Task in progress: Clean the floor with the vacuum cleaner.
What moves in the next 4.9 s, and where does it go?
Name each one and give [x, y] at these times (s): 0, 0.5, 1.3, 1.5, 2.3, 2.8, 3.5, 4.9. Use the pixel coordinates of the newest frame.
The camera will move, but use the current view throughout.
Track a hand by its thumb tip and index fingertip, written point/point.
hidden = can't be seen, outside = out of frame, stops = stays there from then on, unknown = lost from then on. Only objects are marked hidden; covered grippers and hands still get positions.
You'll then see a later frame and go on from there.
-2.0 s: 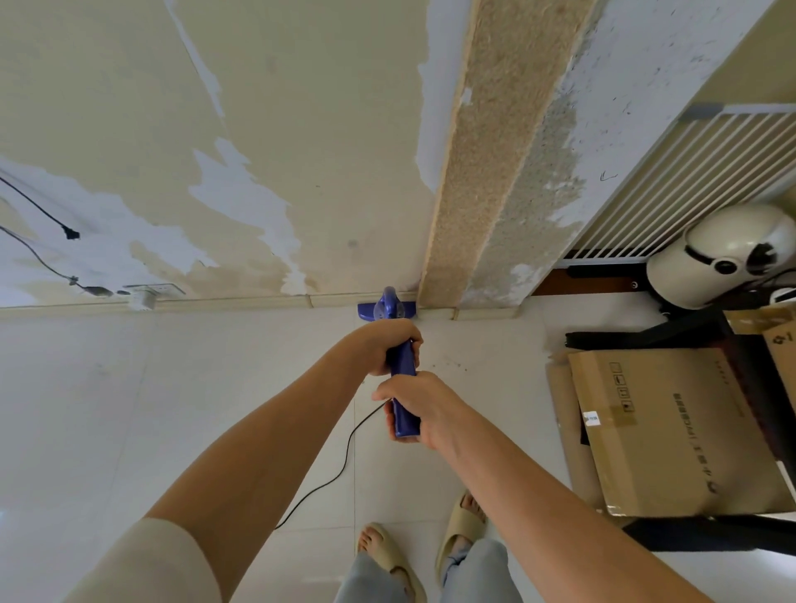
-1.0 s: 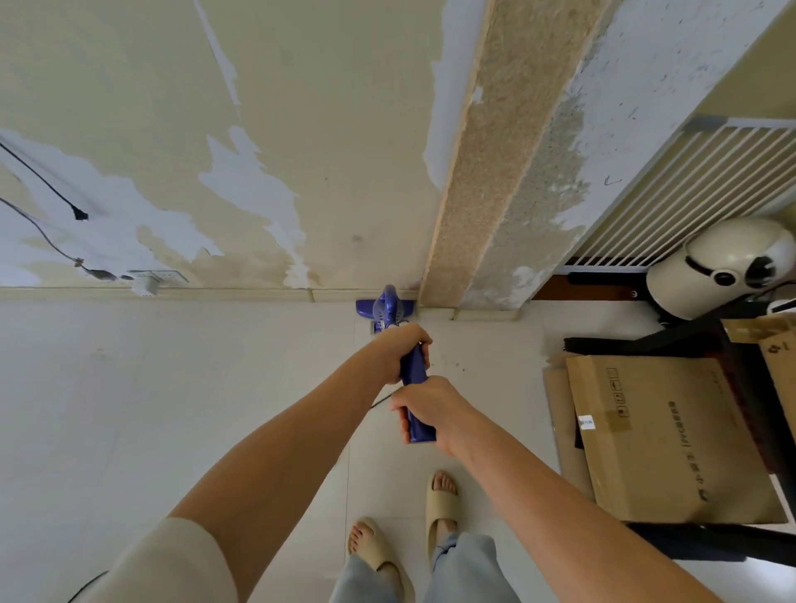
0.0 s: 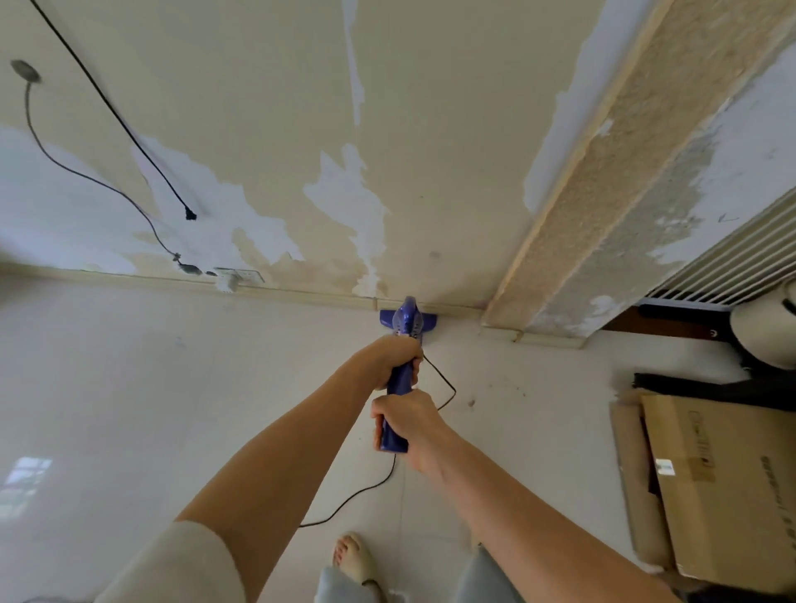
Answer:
blue corded stick vacuum cleaner: [407, 332] [386, 320] [343, 346] [264, 382] outside outside outside outside
left hand: [420, 357]/[418, 357] [410, 355]/[410, 350] [363, 366]/[359, 365] [300, 395]/[294, 394] outside outside outside outside
right hand: [375, 421]/[376, 409] [369, 409]/[367, 397] [335, 443]/[329, 426] [283, 486]/[275, 474] outside outside outside outside

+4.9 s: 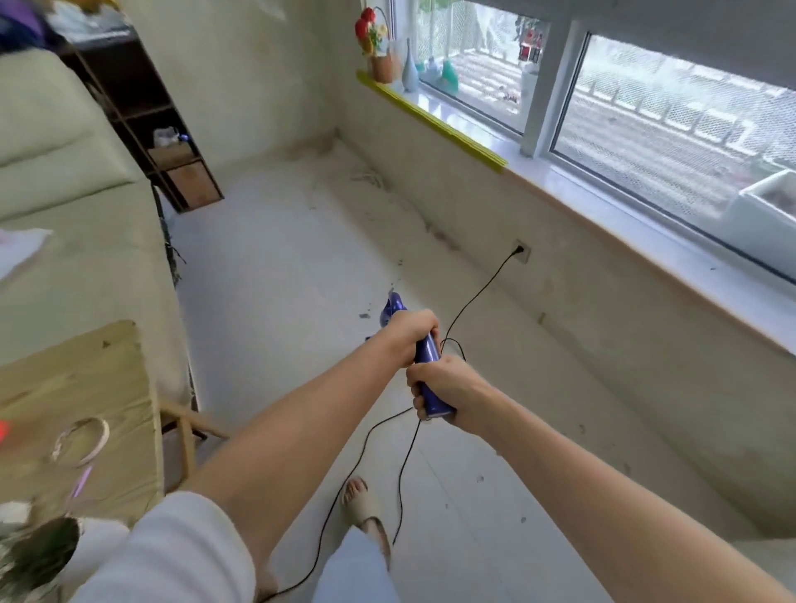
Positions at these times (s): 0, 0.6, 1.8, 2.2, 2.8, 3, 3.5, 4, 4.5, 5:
blue corded stick vacuum cleaner: [396, 311] [322, 182] [387, 129] [387, 149] [392, 151] [404, 147] [413, 137] [416, 140] [410, 152] [425, 153]
left hand: [431, 334]/[433, 331] [355, 204]/[358, 203] [394, 157]/[393, 152] [389, 175]/[389, 172] [394, 180]/[392, 174] [402, 173]/[402, 167] [412, 163]/[411, 155] [417, 167]/[418, 163] [410, 178]/[423, 185] [420, 180]/[422, 178]
right hand: [407, 383]/[411, 368] [331, 219]/[332, 213] [360, 148]/[362, 143] [354, 162]/[357, 161] [357, 162]/[362, 164] [367, 155]/[374, 160] [378, 145]/[384, 146] [385, 153]/[386, 150] [373, 160]/[378, 160] [386, 167]/[390, 167]

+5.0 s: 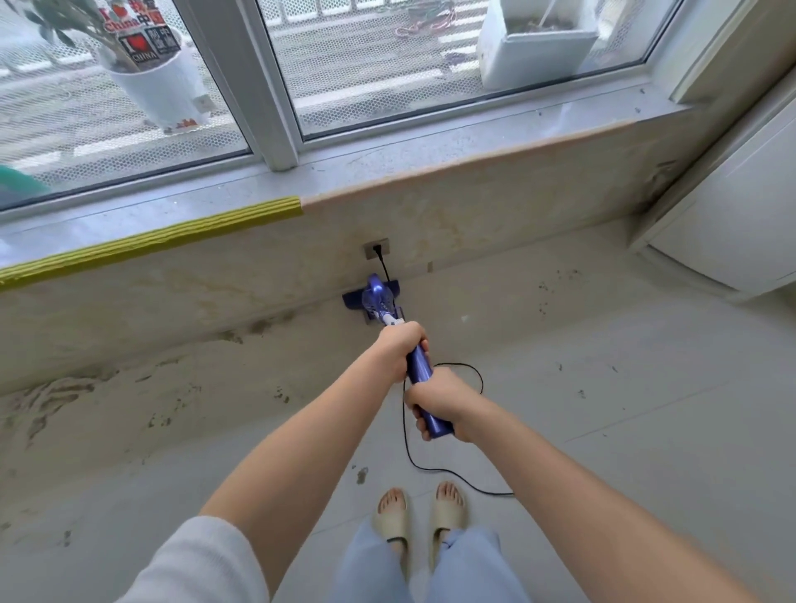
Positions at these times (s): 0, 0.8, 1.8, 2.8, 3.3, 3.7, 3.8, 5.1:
blue corded stick vacuum cleaner: [384, 312] [402, 295] [376, 321] [353, 312] [185, 362] [144, 371] [155, 365] [164, 342]
left hand: [425, 343]/[422, 338] [420, 327]/[422, 321] [401, 344]/[401, 339] [389, 334]/[383, 334] [241, 376]/[232, 376] [214, 379]/[203, 380] [219, 382]/[219, 377] [226, 355]/[213, 353]
right hand: [415, 404]/[412, 395] [413, 381]/[411, 372] [400, 412]/[392, 396] [382, 404]/[377, 391] [178, 466]/[172, 455] [156, 464]/[150, 453] [167, 470]/[163, 459] [176, 430]/[171, 420]

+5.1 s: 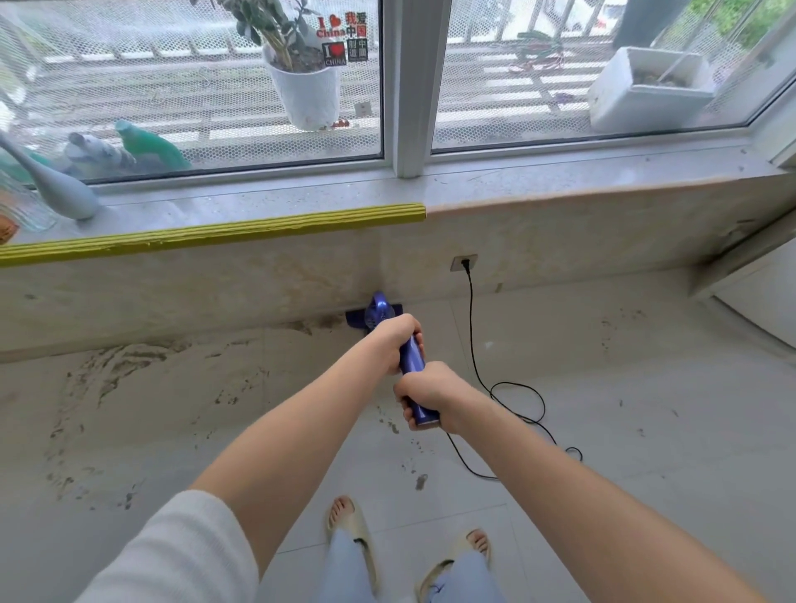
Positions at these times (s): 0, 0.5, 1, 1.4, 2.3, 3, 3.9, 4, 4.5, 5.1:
blue corded stick vacuum cleaner: [383, 317] [384, 318] [392, 341] [403, 361] [388, 338] [394, 331] [303, 354] [296, 349] [283, 342] [273, 318]
left hand: [418, 338]/[416, 335] [420, 342]/[419, 337] [426, 365]/[425, 361] [446, 376]/[443, 375] [421, 363]/[422, 361] [430, 358]/[427, 353] [351, 368]/[342, 366] [345, 361]/[336, 358] [324, 367]/[313, 364] [319, 340]/[308, 336]
right hand: [407, 398]/[401, 389] [412, 401]/[405, 394] [422, 432]/[417, 424] [441, 451]/[436, 440] [413, 431]/[410, 423] [424, 424]/[420, 414] [322, 446]/[319, 430] [307, 440]/[304, 424] [280, 442]/[281, 423] [274, 406]/[271, 391]

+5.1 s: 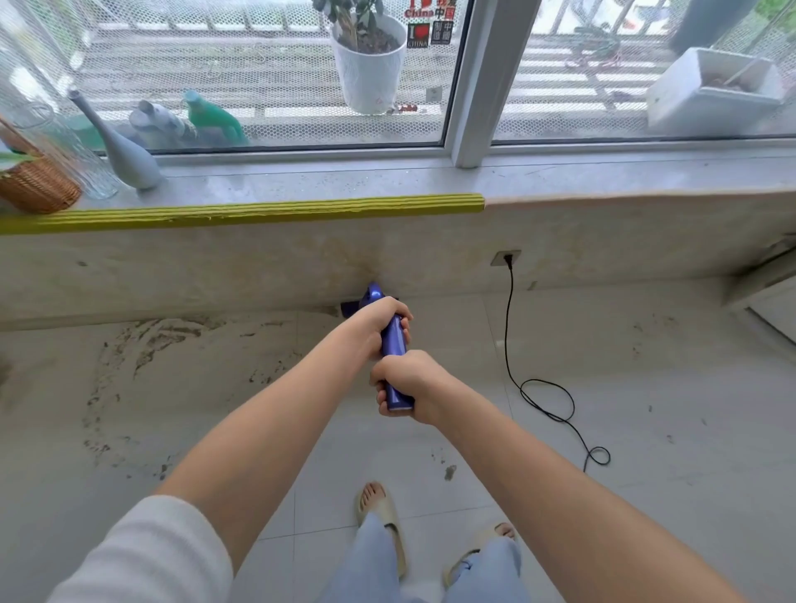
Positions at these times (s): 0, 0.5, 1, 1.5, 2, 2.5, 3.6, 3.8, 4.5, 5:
blue corded stick vacuum cleaner: [374, 298] [380, 341] [407, 373] [383, 311] [381, 322] [375, 324] [391, 392] [383, 396] [221, 328] [180, 337]
left hand: [411, 324]/[404, 319] [419, 365]/[414, 362] [470, 391]/[465, 390] [423, 330]/[419, 326] [416, 352]/[413, 346] [411, 348]/[408, 343] [427, 421]/[426, 416] [414, 419]/[415, 414] [280, 352]/[272, 351] [267, 349]/[255, 346]
right hand: [381, 384]/[376, 370] [401, 440]/[396, 425] [438, 465]/[440, 447] [398, 391]/[396, 375] [392, 420]/[385, 401] [381, 414]/[377, 399] [411, 513]/[408, 494] [400, 512]/[397, 495] [211, 424]/[212, 408] [194, 418]/[192, 404]

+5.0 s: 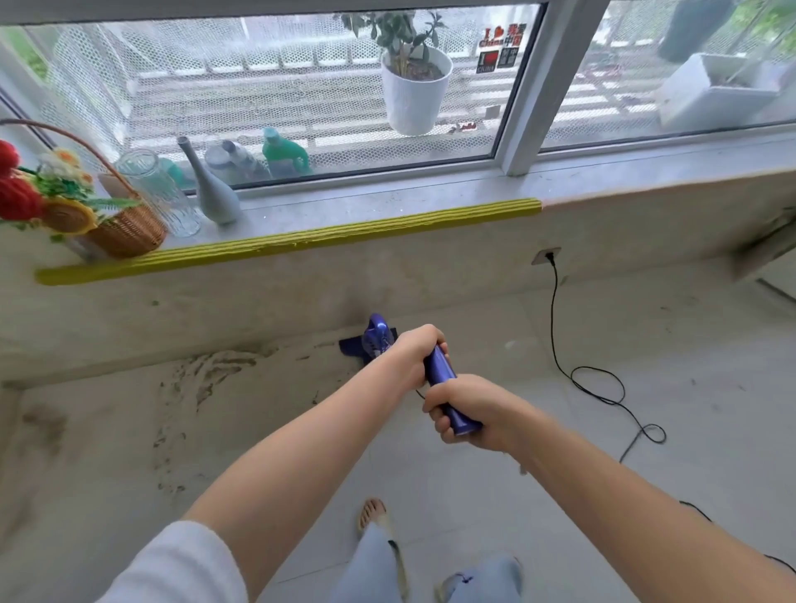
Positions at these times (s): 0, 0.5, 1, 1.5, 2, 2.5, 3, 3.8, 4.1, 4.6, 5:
blue corded stick vacuum cleaner: [382, 343] [379, 340] [393, 373] [391, 346] [389, 337] [393, 338] [396, 354] [387, 329] [386, 338] [381, 393] [328, 395]
left hand: [443, 348]/[441, 346] [425, 360]/[420, 358] [437, 396]/[429, 394] [429, 367]/[421, 368] [421, 357]/[414, 354] [430, 360]/[427, 358] [432, 378]/[429, 375] [442, 343]/[438, 338] [437, 355]/[440, 351] [417, 407]/[421, 404] [368, 411]/[366, 409]
right hand: [430, 411]/[431, 398] [403, 427]/[402, 415] [416, 477]/[412, 458] [409, 441]/[405, 424] [405, 424]/[401, 410] [411, 424]/[407, 412] [422, 449]/[416, 436] [423, 402]/[432, 388] [406, 415]/[424, 402] [431, 488]/[428, 474] [365, 496]/[357, 478]

